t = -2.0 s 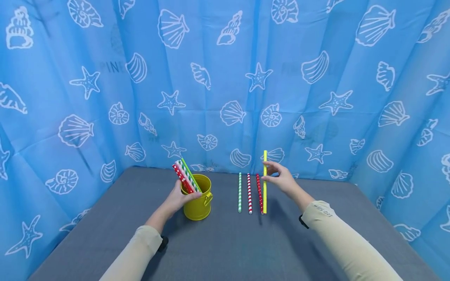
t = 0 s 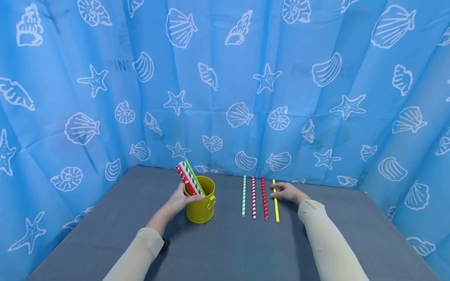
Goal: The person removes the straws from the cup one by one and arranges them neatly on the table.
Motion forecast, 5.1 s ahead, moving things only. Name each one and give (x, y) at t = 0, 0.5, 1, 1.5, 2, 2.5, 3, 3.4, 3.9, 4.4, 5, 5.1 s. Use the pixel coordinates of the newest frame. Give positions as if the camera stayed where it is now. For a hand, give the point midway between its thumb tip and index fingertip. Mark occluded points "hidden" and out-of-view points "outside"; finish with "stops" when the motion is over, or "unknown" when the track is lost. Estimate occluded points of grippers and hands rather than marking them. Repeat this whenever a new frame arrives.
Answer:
red straw with large white spots: (186, 180) (186, 180) (186, 180) (186, 180) (186, 180) (186, 180) (186, 180) (186, 180) (185, 180) (185, 181) (206, 171) (212, 168)
right hand: (276, 191) (281, 198) (279, 199) (280, 197) (280, 189) (258, 178) (223, 175) (199, 178) (192, 181) (190, 184) (209, 168) (215, 165)

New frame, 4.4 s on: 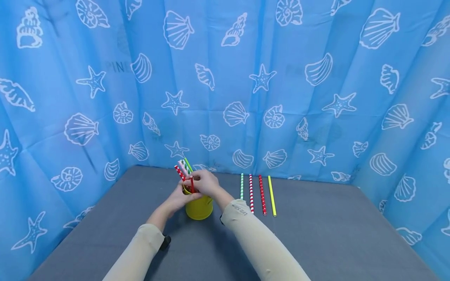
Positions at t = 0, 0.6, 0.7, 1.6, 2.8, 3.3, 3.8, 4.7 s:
red straw with large white spots: (184, 179) (205, 169) (211, 166) (265, 171) (283, 193) stops
right hand: (189, 182) (208, 166) (213, 162) (265, 161) (283, 183) (284, 189) (282, 187) (286, 198)

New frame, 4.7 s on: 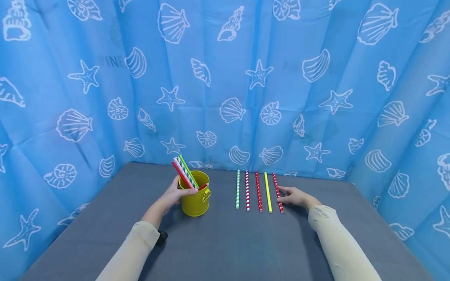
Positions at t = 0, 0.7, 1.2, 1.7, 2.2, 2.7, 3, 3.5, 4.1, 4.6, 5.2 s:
pale pink straw: (184, 173) (184, 173) (184, 173) (184, 173) (184, 173) (184, 173) (184, 173) (182, 172) (180, 179) (179, 181) (181, 183)
right hand: (282, 194) (283, 192) (283, 192) (274, 181) (247, 168) (210, 167) (196, 170) (188, 176) (185, 181) (185, 183) (187, 186)

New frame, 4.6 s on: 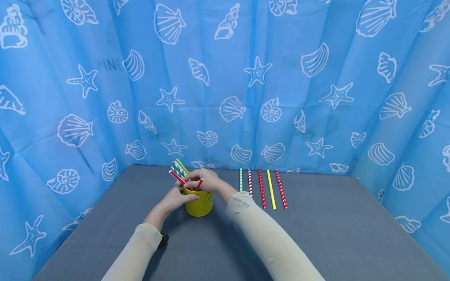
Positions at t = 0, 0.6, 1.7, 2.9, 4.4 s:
pale pink straw: (182, 182) (184, 184) (207, 141) (281, 162) (295, 188)
right hand: (187, 184) (189, 186) (211, 135) (281, 150) (294, 181)

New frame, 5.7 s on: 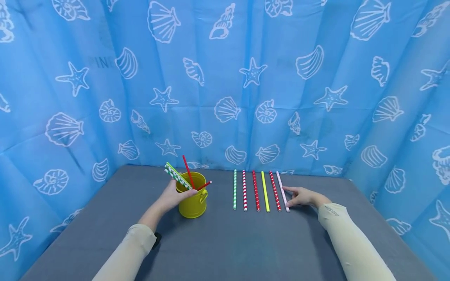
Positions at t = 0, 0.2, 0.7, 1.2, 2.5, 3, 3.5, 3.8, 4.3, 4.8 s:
plain red straw: (200, 189) (200, 189) (200, 189) (200, 189) (200, 189) (200, 189) (199, 189) (199, 189) (204, 184) (219, 176)
right hand: (288, 196) (288, 195) (287, 195) (290, 193) (247, 181) (220, 183) (211, 184) (208, 185) (219, 171) (240, 159)

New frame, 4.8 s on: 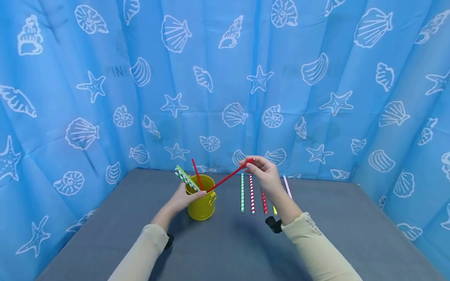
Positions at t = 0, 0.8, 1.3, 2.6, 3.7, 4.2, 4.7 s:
plain red straw: (229, 177) (262, 208) (258, 228) (246, 255) (245, 252) stops
right hand: (249, 162) (263, 173) (256, 196) (244, 227) (246, 236) (247, 222) (232, 189)

